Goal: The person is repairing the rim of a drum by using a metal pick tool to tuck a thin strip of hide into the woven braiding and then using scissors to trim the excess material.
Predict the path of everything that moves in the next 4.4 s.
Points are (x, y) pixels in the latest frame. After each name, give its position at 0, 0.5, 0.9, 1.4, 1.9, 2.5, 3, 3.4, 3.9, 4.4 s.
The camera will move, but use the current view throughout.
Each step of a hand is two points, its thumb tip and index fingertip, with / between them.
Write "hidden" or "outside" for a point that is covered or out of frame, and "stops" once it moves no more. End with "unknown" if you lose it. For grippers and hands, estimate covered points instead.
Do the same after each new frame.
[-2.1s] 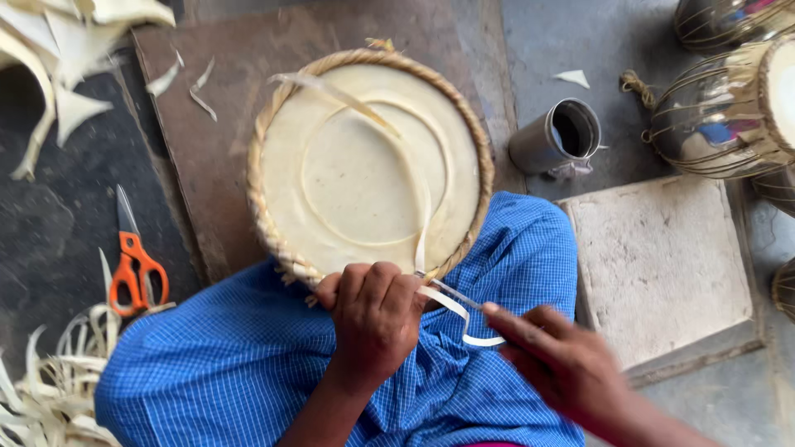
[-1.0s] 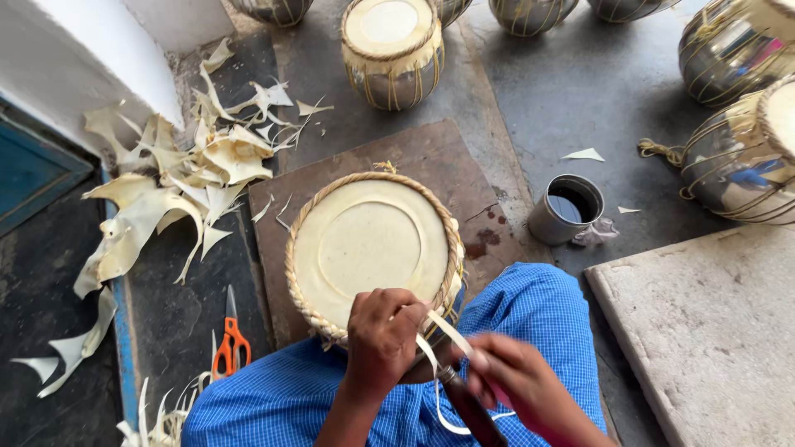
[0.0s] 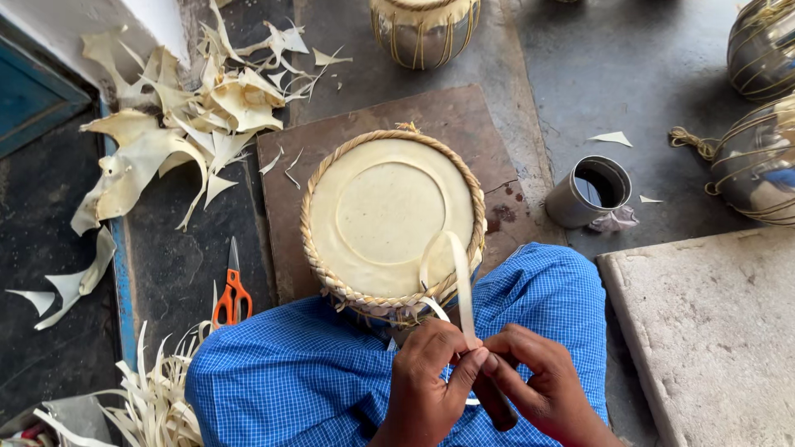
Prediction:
metal drum with hide head and braided rim: (393, 223) (391, 221) (395, 222) (393, 219) (393, 221) (403, 228) (403, 229) (403, 228) (407, 235) (394, 230)
metal pick with wooden handle: (489, 397) (470, 366) (472, 372) (478, 386) (491, 424) outside stops
thin white hide strip: (461, 279) (404, 221) (408, 221) (432, 256) (434, 324) (500, 384) (436, 350) (435, 353) (435, 352) (399, 210)
left hand: (484, 352)/(472, 349) (409, 287)/(397, 296) (410, 288)/(400, 286) (432, 297)/(418, 294) (421, 308)/(416, 302) (418, 329)/(411, 312) (415, 332)/(415, 321) (418, 337)/(418, 325) (422, 337)/(423, 320) (425, 275)/(405, 283)
right hand: (488, 360)/(484, 357) (457, 381)/(462, 329) (453, 380)/(456, 336) (461, 369)/(444, 344) outside/(486, 444) outside (443, 351)/(440, 353) (448, 357)/(442, 367) (444, 356)/(438, 380) (584, 245)/(569, 243)

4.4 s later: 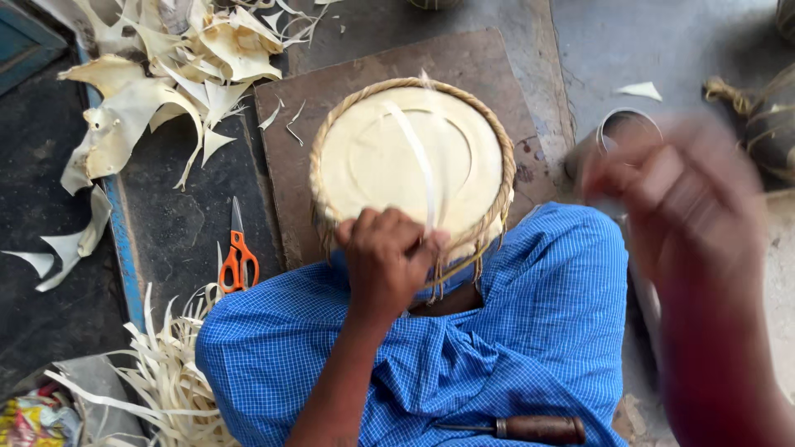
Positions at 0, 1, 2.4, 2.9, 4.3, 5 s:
metal drum with hide head and braided rim: (414, 184) (383, 152) (379, 145) (376, 143) (389, 139) (396, 138)
metal pick with wooden handle: (524, 428) (489, 204) (442, 171) (434, 163) (425, 138) (437, 161)
thin white hide strip: (420, 161) (340, 46) (345, 54) (340, 45) (354, 43) (369, 36)
left hand: (446, 234)/(423, 242) (370, 97)/(367, 101) (418, 126)/(373, 109) (412, 116)/(370, 99) (420, 105)/(390, 104) (407, 102)/(398, 97)
right hand: (637, 206)/(615, 203) (516, 246)/(516, 200) (460, 197)/(462, 156) (448, 187)/(454, 148) (427, 166)/(437, 127) (437, 203)/(444, 137)

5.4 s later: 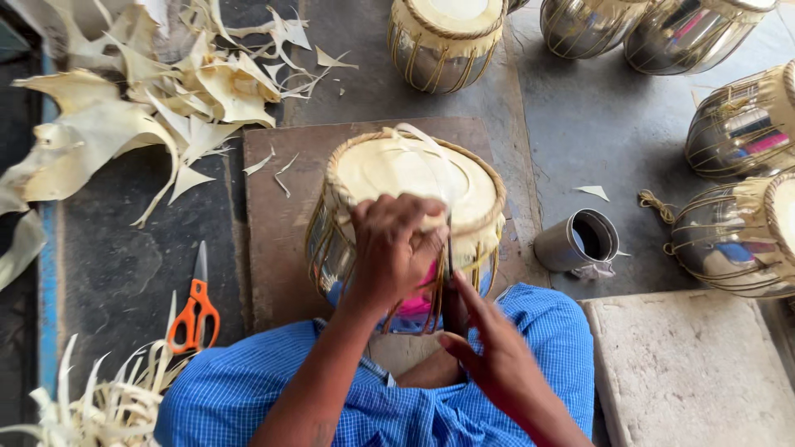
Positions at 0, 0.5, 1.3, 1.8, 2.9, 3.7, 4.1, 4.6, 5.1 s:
metal drum with hide head and braided rim: (410, 226) (415, 254) (435, 258) (435, 258) (427, 256) (419, 235) (409, 208) (426, 229) (434, 244)
metal pick with wooden handle: (452, 296) (464, 364) (464, 364) (464, 364) (464, 364) (465, 344) (446, 335) outside outside
thin white hide strip: (422, 139) (481, 371) (444, 376) (446, 369) (410, 323) (428, 213) (430, 126) (457, 295) (468, 328)
left hand: (446, 228)/(442, 217) (449, 339)/(448, 337) (468, 374)/(473, 362) (505, 386)/(499, 362) (461, 344)/(452, 338) (454, 281)/(452, 269) (429, 173)/(421, 163) (442, 291)/(450, 278) (466, 331)/(482, 308)
right hand: (455, 326)/(466, 275) (517, 404)/(498, 395) (497, 404)/(489, 391) (507, 384)/(506, 361) (464, 344)/(468, 333) (455, 354)/(453, 310) (441, 328)/(448, 303) outside/(501, 430) (468, 337)/(477, 334)

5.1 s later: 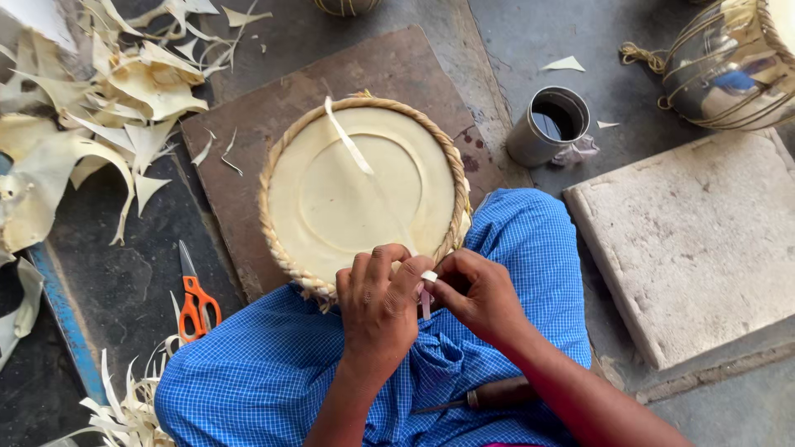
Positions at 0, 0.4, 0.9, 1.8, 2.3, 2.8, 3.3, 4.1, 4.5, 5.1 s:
metal drum with hide head and braided rim: (364, 201) (363, 199) (364, 201) (370, 192) (335, 213) (317, 202) (317, 200) (315, 201) (312, 200) (318, 204)
metal pick with wooden handle: (489, 396) (489, 396) (489, 396) (477, 399) (501, 341) (411, 236) (414, 226) (401, 208) (391, 208) (376, 189)
thin white hide strip: (426, 278) (430, 282) (434, 284) (434, 285) (373, 238) (359, 206) (369, 206) (289, 134) (274, 117) (300, 108)
left hand: (421, 282)/(428, 257) (419, 285)/(425, 271) (423, 287)/(420, 274) (420, 288)/(416, 273) (318, 209)/(304, 194) (356, 194)/(303, 171) (366, 194)/(315, 164) (343, 172)/(296, 162) (338, 169)/(294, 157) (346, 178)/(335, 174)
right hand: (432, 285)/(443, 280) (452, 308)/(454, 294) (445, 291)/(454, 288) (478, 382)/(483, 347) (510, 371)/(495, 326) (425, 261)/(420, 209) (431, 253)/(418, 193) (406, 228)/(406, 187) (399, 221)/(393, 186) (373, 211)/(371, 158)

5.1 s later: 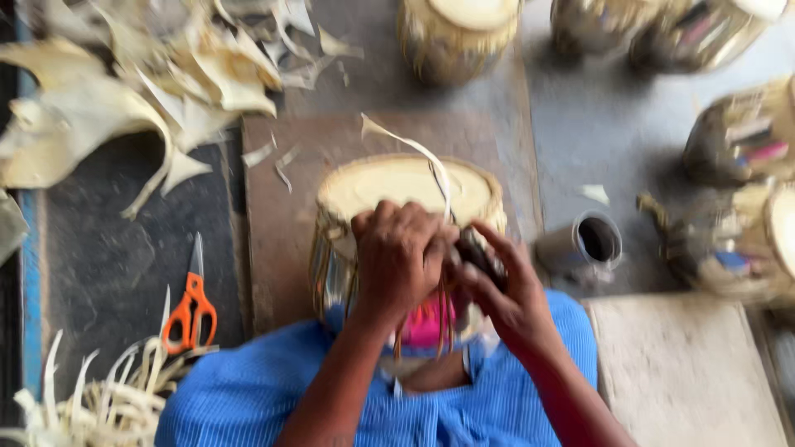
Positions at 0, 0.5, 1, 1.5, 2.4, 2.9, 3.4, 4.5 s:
metal drum with hide head and braided rim: (407, 248) (415, 260) (416, 261) (434, 254) (453, 260) (457, 260) (462, 272) (463, 255)
metal pick with wooden handle: (477, 253) (471, 284) (467, 319) (544, 388) stops
thin white hide strip: (432, 161) (451, 204) (438, 185) (508, 329) (482, 351) (496, 347) (473, 311) (467, 271)
left hand: (453, 235)/(440, 227) (457, 245)/(445, 234) (449, 246)/(433, 237) (470, 277)/(462, 268) (473, 320)/(471, 319) (477, 322)/(473, 311) (479, 324)/(467, 311) (492, 334)/(478, 327)
right hand: (461, 271)/(473, 222) (463, 317)/(477, 255) (455, 350)/(473, 294) (537, 344)/(560, 295) (511, 383)/(495, 367) (532, 386)/(510, 378) (521, 324)/(514, 318) (500, 341)/(500, 330)

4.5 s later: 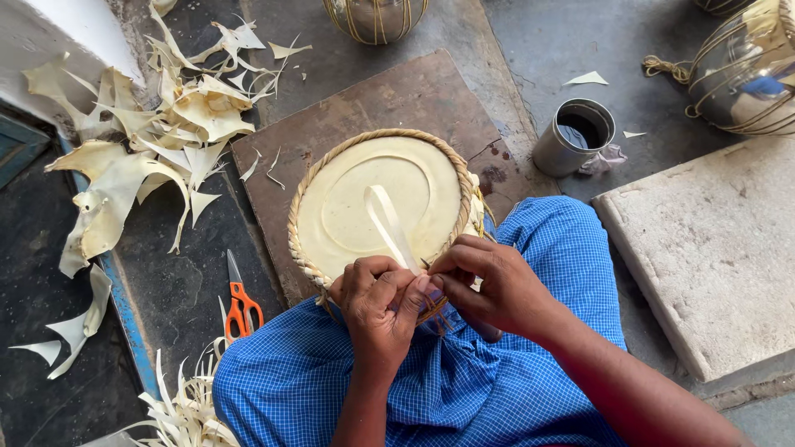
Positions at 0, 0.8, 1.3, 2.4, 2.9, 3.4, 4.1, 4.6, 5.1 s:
metal drum with hide head and braided rim: (383, 217) (382, 217) (380, 219) (361, 201) (382, 239) (376, 232) (369, 210) (375, 213) (381, 216)
metal pick with wooden handle: (479, 323) (479, 323) (479, 323) (486, 346) (565, 414) (530, 437) stops
thin white hide strip: (390, 230) (381, 234) (390, 246) (385, 228) (433, 319) (436, 300) (431, 283) (432, 295) (461, 299)
left hand: (428, 280)/(417, 277) (416, 267)/(403, 270) (426, 269)/(413, 266) (343, 162)/(334, 156) (423, 281)/(420, 264) (422, 291)/(412, 274) (409, 282)/(411, 265) (414, 288)/(405, 262) (431, 270)/(416, 259)
right hand: (436, 285)/(438, 274) (447, 263)/(447, 257) (437, 264)/(439, 253) (484, 377)/(473, 331) (560, 441)/(533, 418) (446, 295)/(444, 281) (449, 299)/(465, 289) (456, 317)/(461, 307) (447, 332)/(453, 322)

